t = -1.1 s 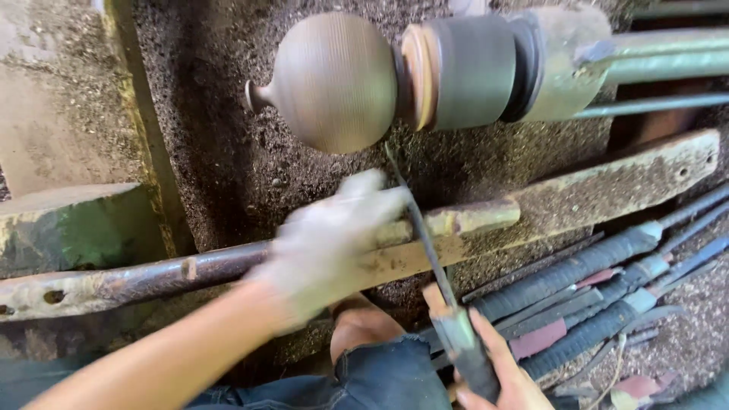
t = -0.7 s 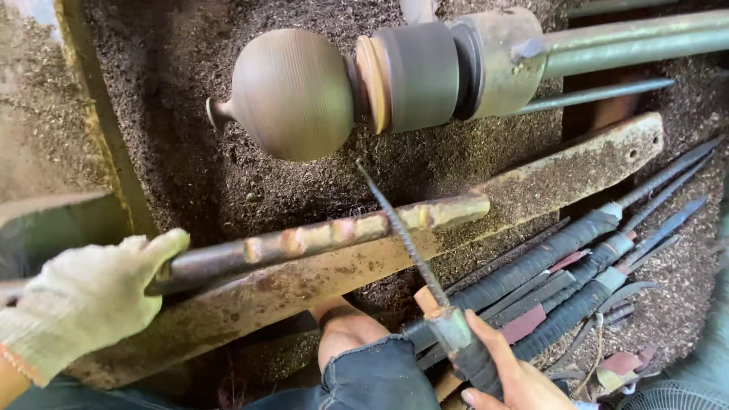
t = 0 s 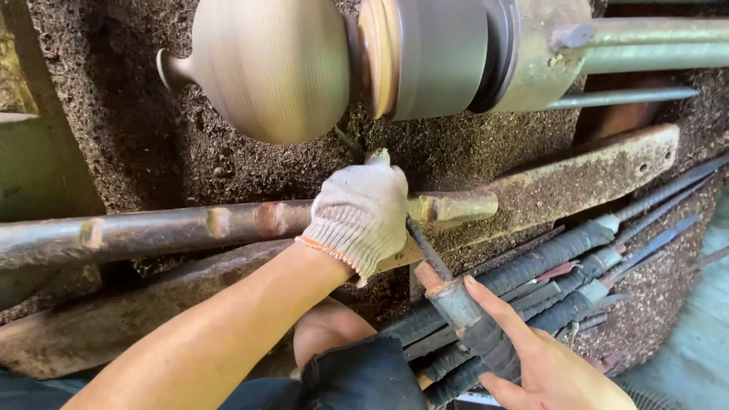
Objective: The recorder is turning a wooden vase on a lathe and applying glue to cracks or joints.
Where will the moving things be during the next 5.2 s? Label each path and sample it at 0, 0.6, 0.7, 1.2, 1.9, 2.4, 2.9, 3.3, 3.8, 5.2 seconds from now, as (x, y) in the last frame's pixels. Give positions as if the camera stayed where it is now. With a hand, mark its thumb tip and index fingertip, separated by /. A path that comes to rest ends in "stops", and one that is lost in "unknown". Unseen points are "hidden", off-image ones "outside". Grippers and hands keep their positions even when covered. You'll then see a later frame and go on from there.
turning chisel with wrapped handle: (445, 280) (443, 277) (442, 277) (433, 281) (430, 281) (433, 280) (430, 283) (429, 284) (428, 288) (423, 289)
left hand: (385, 217)/(385, 201) (388, 224)/(384, 207) (389, 224)/(385, 208) (388, 226)/(385, 202) (388, 220)/(387, 199) (391, 232)/(388, 204) (389, 229)/(388, 197) (388, 226)/(386, 193) (393, 233)/(389, 199) (383, 230)/(384, 202)
right hand: (489, 378)/(472, 286) (482, 374)/(474, 290) (475, 370)/(471, 285) (457, 372)/(459, 281) (448, 369)/(455, 284) (450, 380)/(450, 290) (445, 379)/(447, 287) (451, 381)/(452, 297) (438, 381)/(447, 295) (436, 385)/(446, 299)

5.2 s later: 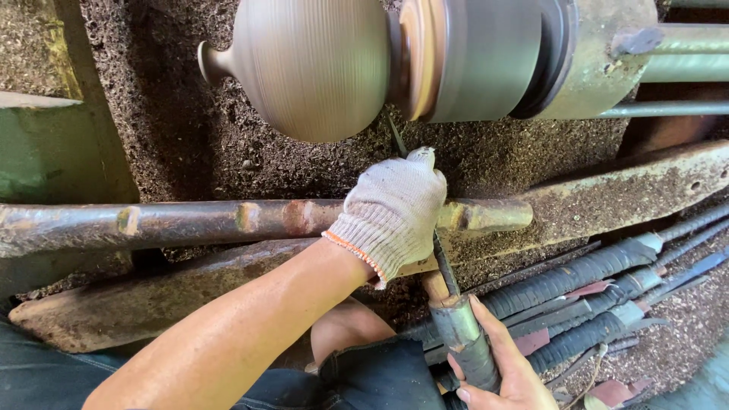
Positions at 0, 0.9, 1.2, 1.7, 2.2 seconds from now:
turning chisel with wrapped handle: (452, 290) (447, 290) (450, 290) (450, 293) (462, 328)
left hand: (415, 228)/(418, 199) (419, 226)/(425, 198) (419, 225)/(422, 201) (419, 226)/(424, 202) (389, 72)/outside
right hand: (460, 390)/(472, 301) (448, 387)/(464, 300) (456, 390)/(467, 299) (450, 390)/(466, 304) (488, 358)/(458, 341)

